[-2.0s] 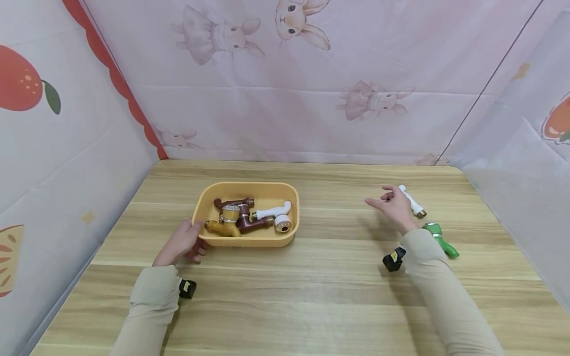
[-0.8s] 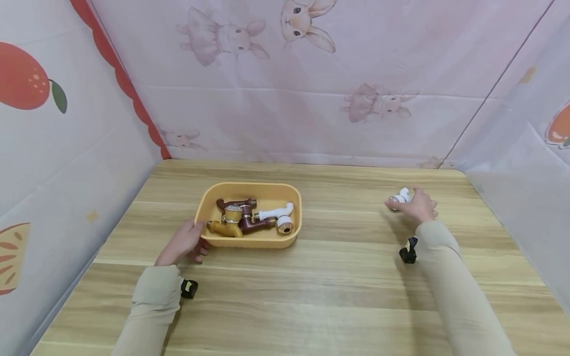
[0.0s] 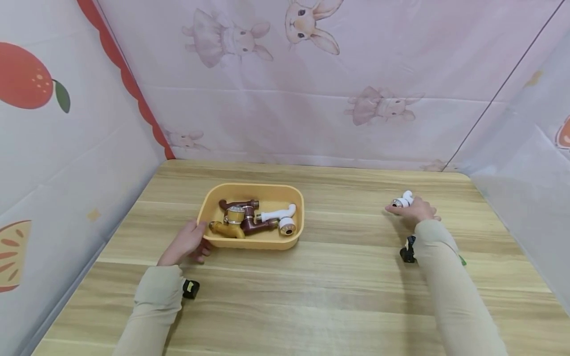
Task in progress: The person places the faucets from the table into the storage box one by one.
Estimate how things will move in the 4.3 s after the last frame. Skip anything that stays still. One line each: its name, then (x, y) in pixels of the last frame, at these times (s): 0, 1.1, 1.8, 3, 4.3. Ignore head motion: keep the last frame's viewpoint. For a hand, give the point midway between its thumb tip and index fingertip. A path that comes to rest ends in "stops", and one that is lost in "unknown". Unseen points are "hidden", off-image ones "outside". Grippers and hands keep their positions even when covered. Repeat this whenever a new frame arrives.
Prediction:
white plastic faucet: (406, 201) (403, 199) (403, 200) (393, 196) (357, 191)
right hand: (395, 206) (389, 206) (393, 200) (382, 193) (349, 188)

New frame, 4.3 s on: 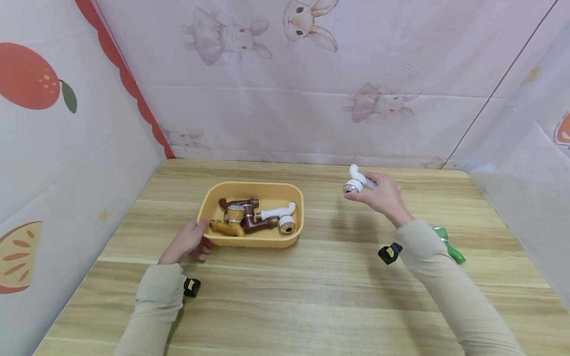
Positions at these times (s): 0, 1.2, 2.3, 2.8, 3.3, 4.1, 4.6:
white plastic faucet: (358, 180) (320, 177) (276, 192) (269, 198) (265, 199) (272, 203) (272, 203)
right hand: (349, 184) (311, 182) (269, 197) (264, 203) (262, 208) (274, 190) (282, 194)

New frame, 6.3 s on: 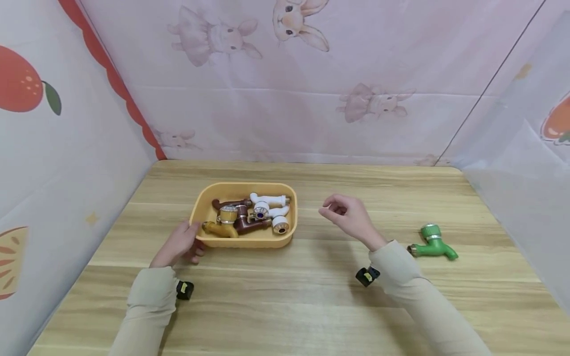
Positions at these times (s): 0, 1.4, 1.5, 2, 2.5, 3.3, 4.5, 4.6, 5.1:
right hand: (317, 210) (377, 220) (382, 221) (409, 225) (423, 230) (424, 240) (430, 244) stops

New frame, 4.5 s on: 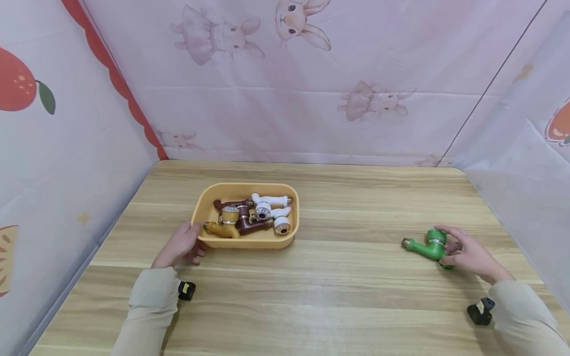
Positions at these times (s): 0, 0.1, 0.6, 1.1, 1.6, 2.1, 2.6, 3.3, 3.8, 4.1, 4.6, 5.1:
green plastic faucet: (433, 248) (433, 248) (431, 247) (426, 240) (415, 234) (404, 228) (388, 220) (364, 212) (345, 207) (335, 207) (314, 210) (294, 208)
right hand: (433, 245) (433, 245) (431, 244) (426, 236) (415, 229) (403, 222) (389, 214) (367, 205) (347, 200) (336, 199) (316, 199) (296, 202)

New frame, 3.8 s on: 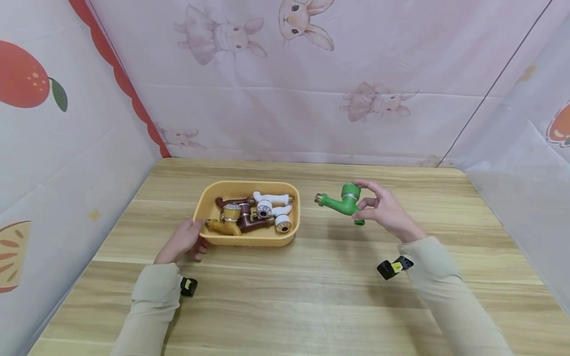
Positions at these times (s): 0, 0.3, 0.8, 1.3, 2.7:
green plastic faucet: (346, 204) (336, 203) (317, 202) (297, 204) (275, 218)
right hand: (348, 199) (337, 198) (317, 197) (297, 200) (278, 208)

